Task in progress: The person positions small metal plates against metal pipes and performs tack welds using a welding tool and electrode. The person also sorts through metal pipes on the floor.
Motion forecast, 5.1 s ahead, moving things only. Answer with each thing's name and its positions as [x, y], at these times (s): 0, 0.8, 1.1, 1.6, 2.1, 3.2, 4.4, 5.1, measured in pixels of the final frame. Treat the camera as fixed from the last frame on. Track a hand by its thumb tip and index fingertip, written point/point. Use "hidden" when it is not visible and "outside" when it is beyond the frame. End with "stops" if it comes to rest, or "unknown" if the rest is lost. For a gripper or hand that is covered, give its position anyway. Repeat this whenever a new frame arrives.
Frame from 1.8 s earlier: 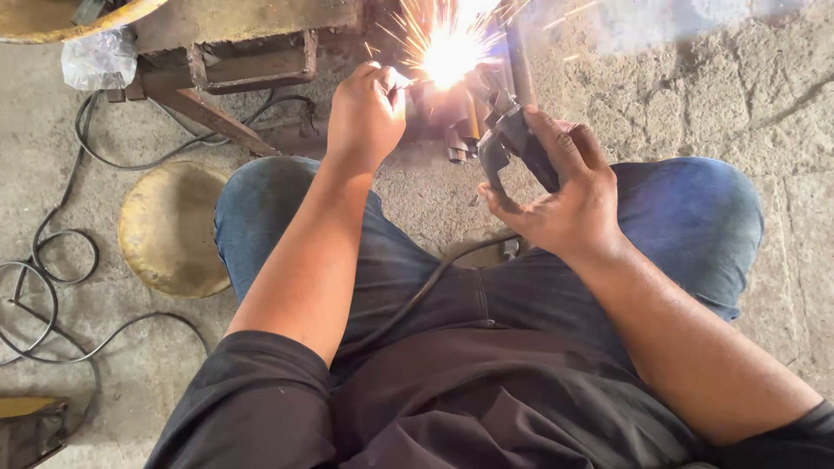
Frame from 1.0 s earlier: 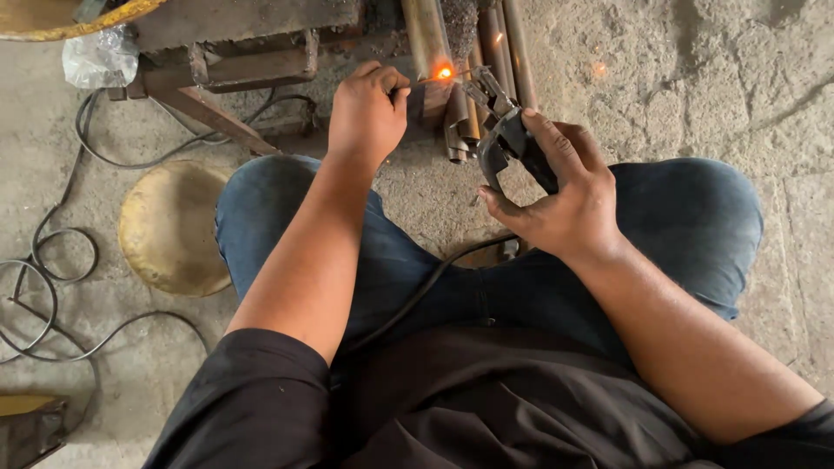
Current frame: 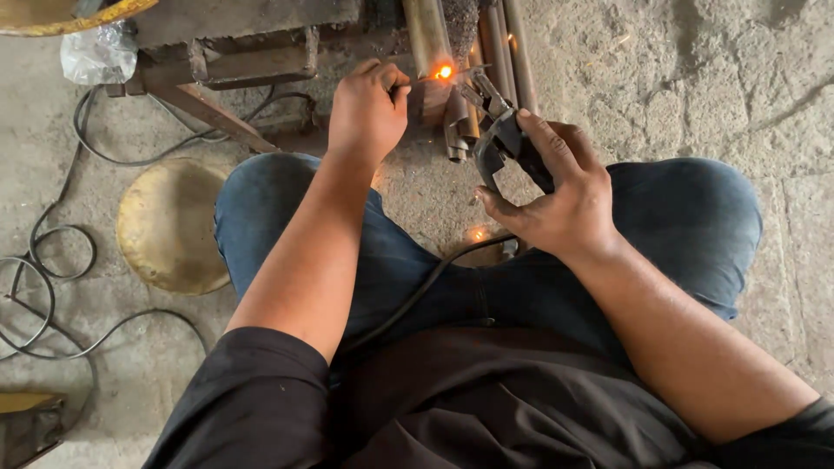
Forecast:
black welding electrode holder: [511, 135] [519, 128] [511, 131] [511, 131] [510, 131] [513, 132] [527, 126] [616, 5]
dark flat metal plate: [443, 76] [440, 75] [442, 75] [441, 75] [441, 75] [443, 77] [446, 77] [414, 74]
left hand: [404, 86]/[400, 86] [403, 83]/[399, 84] [402, 86]/[397, 86] [398, 88]/[399, 79] [404, 86]/[393, 69] [405, 88]/[395, 71] [411, 90]/[397, 75] [462, 201]/[433, 183]
right hand: [484, 191]/[525, 111] [492, 180]/[537, 103] [487, 186]/[525, 106] [490, 180]/[514, 129] [484, 186]/[525, 105] [489, 185]/[528, 108] [497, 176]/[546, 104] [572, 64]/outside

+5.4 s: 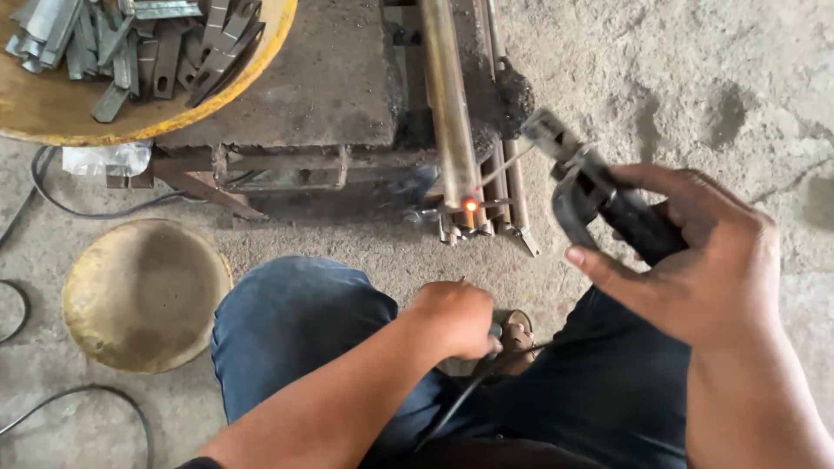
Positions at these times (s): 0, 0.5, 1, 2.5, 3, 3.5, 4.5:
black welding electrode holder: [599, 189] [510, 181] [517, 181] [540, 185] [594, 167] [604, 179] [599, 189]
left hand: [496, 350]/[473, 324] [504, 348]/[485, 324] [502, 338]/[484, 329] [510, 334]/[492, 309] [505, 334]/[488, 302] [511, 335]/[490, 301] [511, 339]/[495, 309]
right hand: [578, 248]/[618, 168] [515, 253]/[541, 170] [519, 250]/[541, 170] [536, 244]/[551, 184] [575, 228]/[616, 161] [579, 238]/[614, 167] [575, 246]/[614, 176]

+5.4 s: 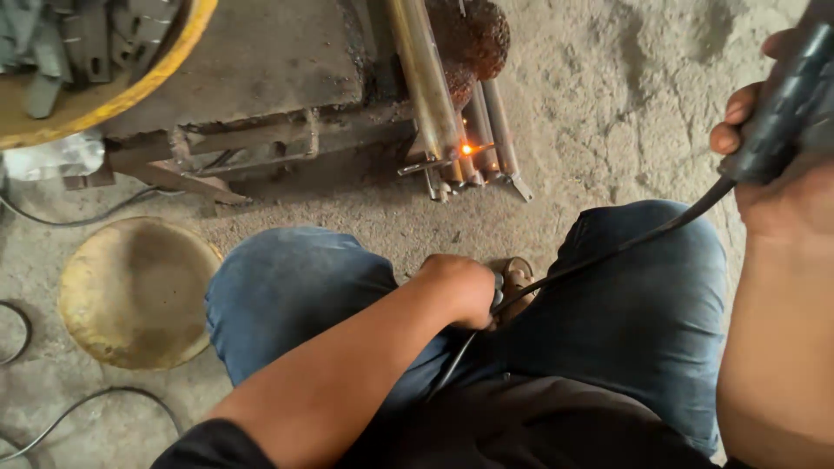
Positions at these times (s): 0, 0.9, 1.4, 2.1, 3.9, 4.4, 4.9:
black welding electrode holder: [788, 94] [690, 279] [670, 298] stops
long steel pipe: [429, 81] [429, 81] outside [435, 12] [653, 144] [607, 184] [545, 182]
dark flat metal plate: [446, 160] [446, 160] [432, 133] [469, 251] outside outside [772, 212]
left hand: [491, 328]/[475, 298] [475, 100]/[444, 107] [421, 30]/[384, 18] [458, 128]/[430, 134] unknown
right hand: outside/[789, 80] [675, 325]/[670, 303] [713, 308]/[710, 307] [755, 215]/[752, 211] [617, 155]/[613, 111] [605, 192]/[590, 170] [527, 205]/[538, 152]

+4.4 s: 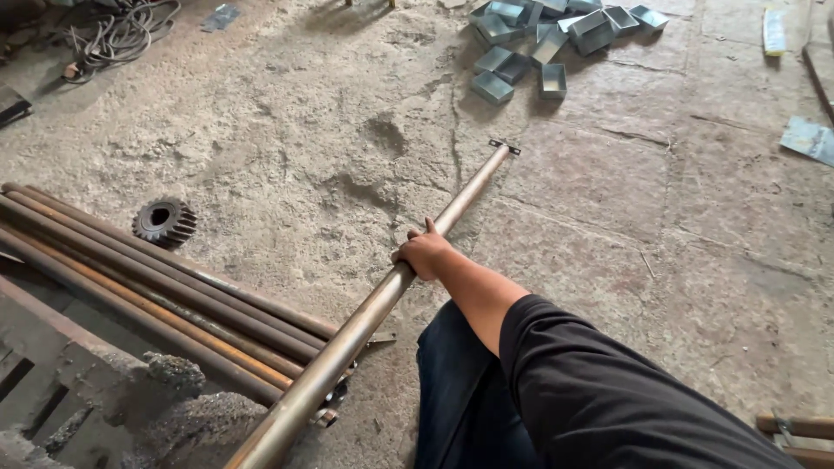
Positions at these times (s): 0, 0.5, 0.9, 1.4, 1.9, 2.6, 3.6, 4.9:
long steel pipe: [391, 287] [363, 327] [303, 399] [307, 391] [334, 337] [333, 335] [285, 370] [285, 394]
dark flat metal plate: [504, 146] [493, 184] [496, 179] [498, 173] [501, 167] [505, 150] hidden hidden
right hand: [420, 270]/[398, 270] [392, 332]/[359, 298] [339, 352]/[310, 312] [267, 455]/[264, 416] [300, 343]/[308, 364] [329, 325]/[335, 333] [256, 442]/[246, 375] unknown

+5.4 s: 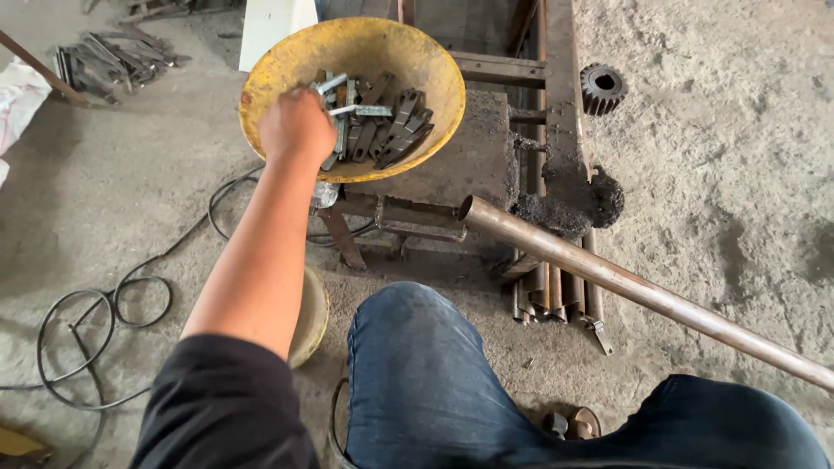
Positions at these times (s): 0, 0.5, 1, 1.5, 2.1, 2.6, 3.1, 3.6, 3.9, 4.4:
black welding electrode holder: hidden outside [587, 267] [562, 274] [554, 277] [554, 278] [556, 280] [563, 275] [559, 279] [555, 279]
small silver metal plate: [339, 111] [512, 184] [513, 210] [510, 209] [506, 212] [508, 211] [510, 211] [511, 210] [512, 211] hidden
left hand: [317, 117]/[312, 113] [491, 199]/[489, 207] [503, 225]/[503, 233] [500, 224]/[499, 232] [496, 227]/[495, 234] [499, 226]/[497, 233] [493, 232]/[491, 238] [499, 226]/[500, 235] [500, 226]/[500, 234] [490, 233]/[487, 232]

